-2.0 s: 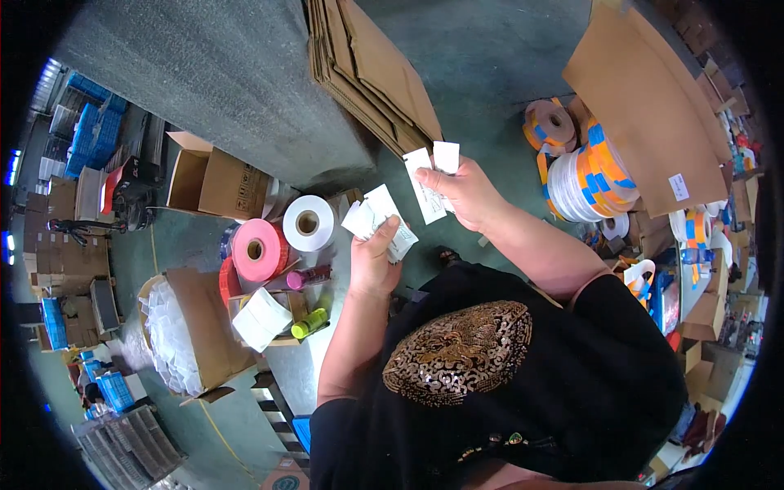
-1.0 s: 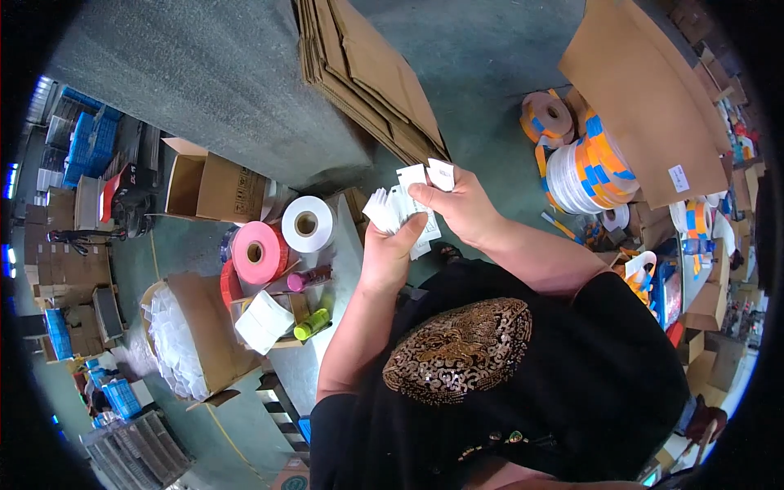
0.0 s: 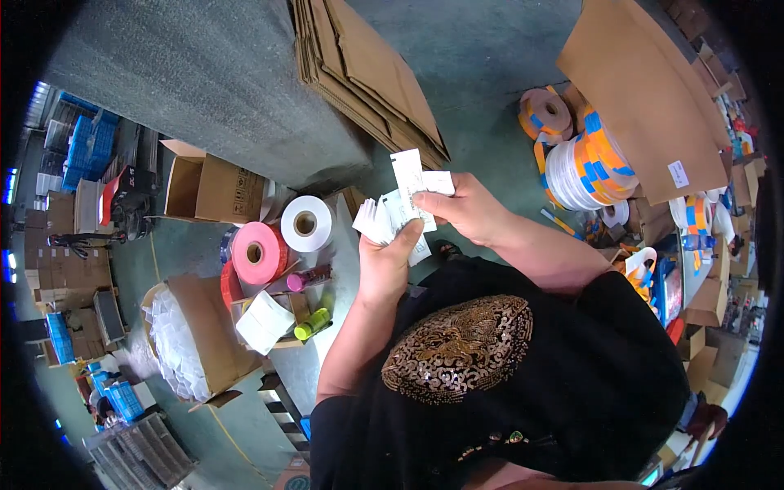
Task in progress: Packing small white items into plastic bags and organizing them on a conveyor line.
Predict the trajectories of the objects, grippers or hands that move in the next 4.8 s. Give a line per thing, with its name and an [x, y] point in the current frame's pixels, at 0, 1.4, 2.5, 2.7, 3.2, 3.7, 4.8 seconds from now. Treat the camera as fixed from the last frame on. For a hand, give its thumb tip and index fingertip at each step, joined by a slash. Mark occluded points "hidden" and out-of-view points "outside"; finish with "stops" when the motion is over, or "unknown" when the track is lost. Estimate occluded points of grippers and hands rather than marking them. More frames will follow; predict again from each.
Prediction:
stack of white paper tags: [414, 185] [455, 172] [414, 188] [402, 207] [335, 264] [306, 320] [469, 358]
bunch of white paper tags: [386, 223] [384, 229] [368, 224] [382, 241] [328, 303] hidden hidden
left hand: [421, 224]/[411, 198] [409, 228]/[406, 212] [383, 221]/[383, 207] [398, 239]/[399, 224] [347, 295]/[332, 286] [328, 335]/[291, 331] [483, 342]/[470, 329]
right hand: [421, 204]/[411, 198] [440, 167]/[433, 161] [399, 196]/[392, 186] [390, 211]/[384, 208] [318, 276]/[321, 264] [309, 332]/[291, 305] [466, 370]/[460, 379]

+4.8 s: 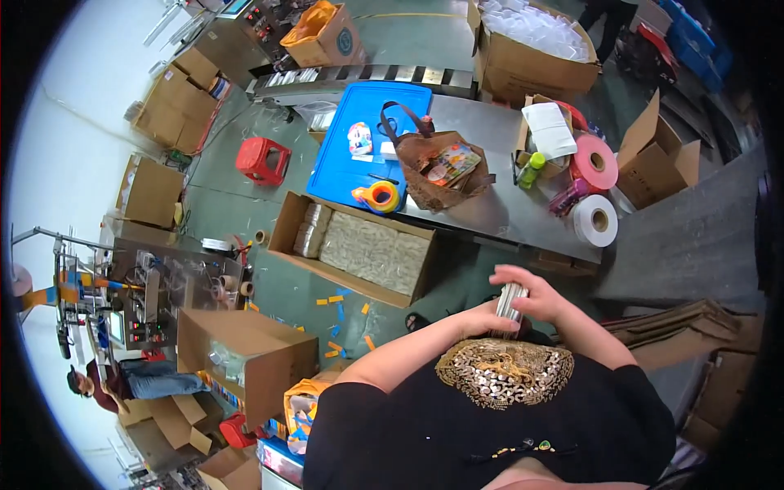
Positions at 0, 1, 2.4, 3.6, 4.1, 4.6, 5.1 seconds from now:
stack of white paper tags: [511, 303] [370, 320] [462, 213] [369, 186] [372, 179] [401, 177] [406, 194]
clear plastic pack of white tags: [388, 151] [388, 151] [391, 143] [354, 174] [354, 176] [378, 162] [361, 162]
left hand: [519, 323]/[527, 315] [386, 342]/[387, 327] [387, 165]/[389, 150] [354, 182]/[357, 168] [353, 197]/[364, 176] [371, 193]/[379, 168] [360, 179]/[362, 163]
right hand: [510, 296]/[498, 284] [351, 329]/[353, 306] [466, 205]/[468, 207] [372, 183]/[374, 177] [376, 173]/[378, 171] [405, 173]/[407, 174] [408, 190]/[414, 192]

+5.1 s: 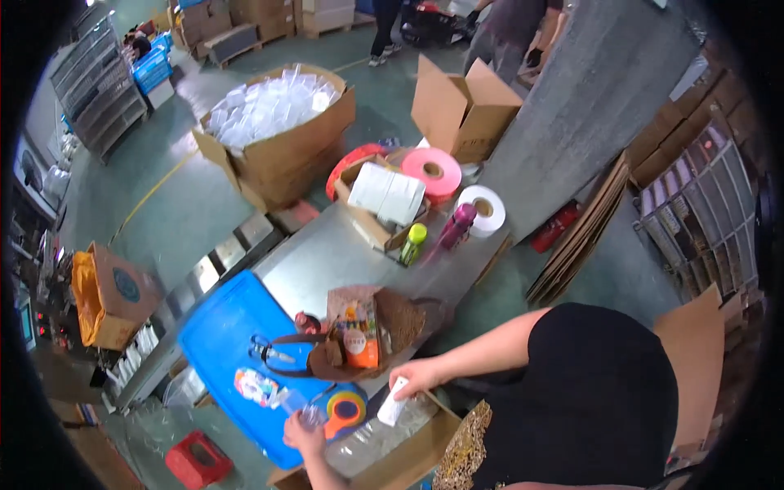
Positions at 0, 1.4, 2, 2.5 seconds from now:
stack of white paper tags: [394, 402] [395, 411] [310, 412] [311, 405]
clear plastic pack of white tags: [307, 418] [284, 397] stops
left hand: [319, 424]/[301, 412] [396, 425]/[383, 407] [310, 417]/[310, 408] [310, 410]/[304, 397]
right hand: [397, 400]/[395, 392] [409, 416]/[394, 401] [480, 363]/[471, 348] [491, 353]/[482, 339]

